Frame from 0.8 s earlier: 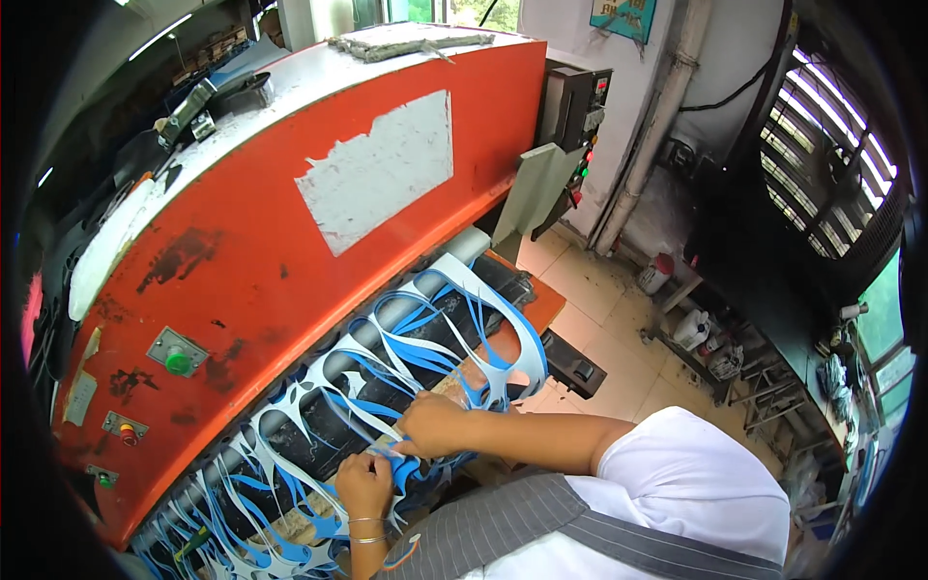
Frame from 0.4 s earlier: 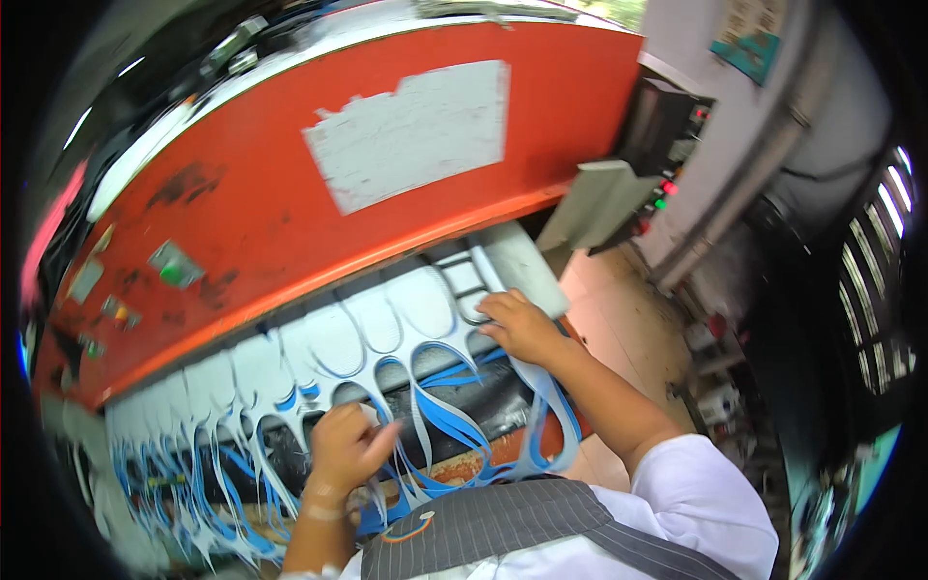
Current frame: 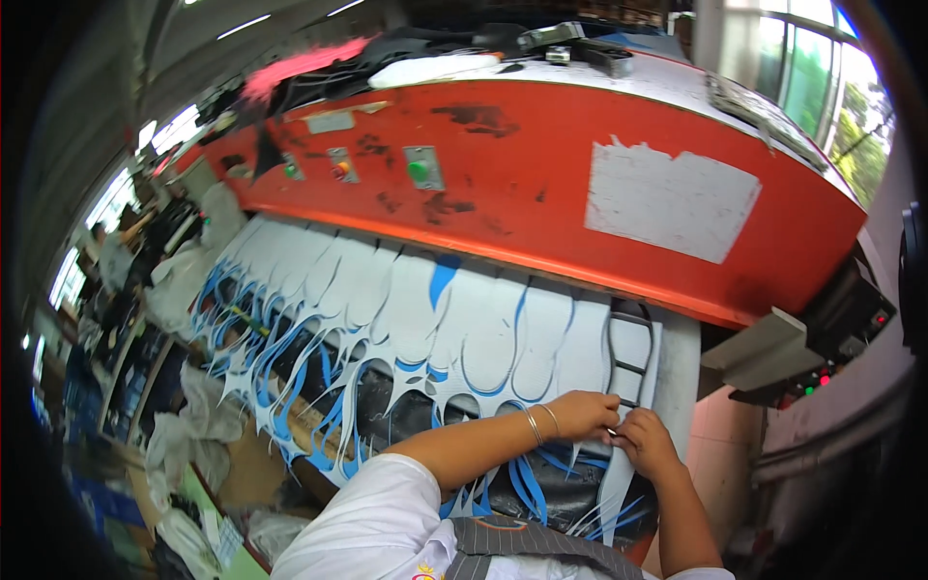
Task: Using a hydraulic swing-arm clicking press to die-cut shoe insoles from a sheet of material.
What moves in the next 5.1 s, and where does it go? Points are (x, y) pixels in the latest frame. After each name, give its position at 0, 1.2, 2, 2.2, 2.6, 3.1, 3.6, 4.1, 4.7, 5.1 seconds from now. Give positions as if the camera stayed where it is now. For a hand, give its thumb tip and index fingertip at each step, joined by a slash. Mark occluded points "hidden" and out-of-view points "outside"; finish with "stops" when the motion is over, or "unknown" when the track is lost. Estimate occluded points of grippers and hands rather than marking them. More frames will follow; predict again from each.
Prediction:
black metal insole-shaped cutting die: (628, 357) (619, 355) (450, 386) (407, 391) (463, 427) stops
stack of white and blue insoles: (629, 345) (623, 338) (400, 428) (323, 399) (287, 245) (547, 274) (431, 286) (529, 306) (389, 294) (453, 286)
left hand: (607, 440)/(607, 427) (591, 420)/(594, 403) (412, 393)/(442, 358) (328, 370)/(355, 338) (296, 267)/(303, 257) (545, 318)/(572, 320) (440, 269)/(445, 246) (539, 262)/(539, 256) (395, 315)/(410, 290) (456, 314)/(467, 321)
right hand: (613, 443)/(620, 435) (605, 373)/(636, 348) (432, 448)/(441, 383) (393, 451)/(390, 382) (533, 342)/(565, 318) (607, 294)/(584, 308) (546, 282)/(558, 295) (560, 296)/(551, 286) (499, 288)/(509, 305) (536, 291)/(510, 298)

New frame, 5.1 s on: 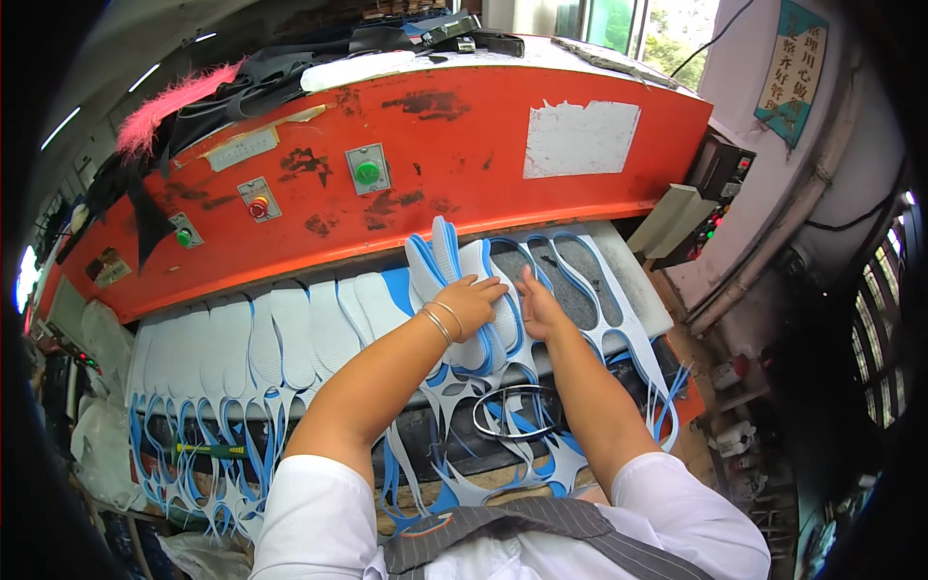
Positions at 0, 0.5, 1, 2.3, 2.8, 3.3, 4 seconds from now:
stack of white and blue insoles: (455, 297) (318, 344) (446, 296) (359, 311) (261, 379) (355, 312) (254, 364)
left hand: (471, 323)/(483, 322) (354, 353)/(368, 322) (451, 274)/(453, 262) (354, 344)/(381, 341) (261, 399)/(262, 356) (354, 300)/(363, 276) (255, 381)/(251, 317)
right hand: (526, 264)/(496, 285) (459, 270)/(482, 262) (457, 283)/(447, 275) (435, 288)/(423, 302) (357, 300)/(388, 294) (386, 312)/(387, 288) (343, 298)/(380, 262)

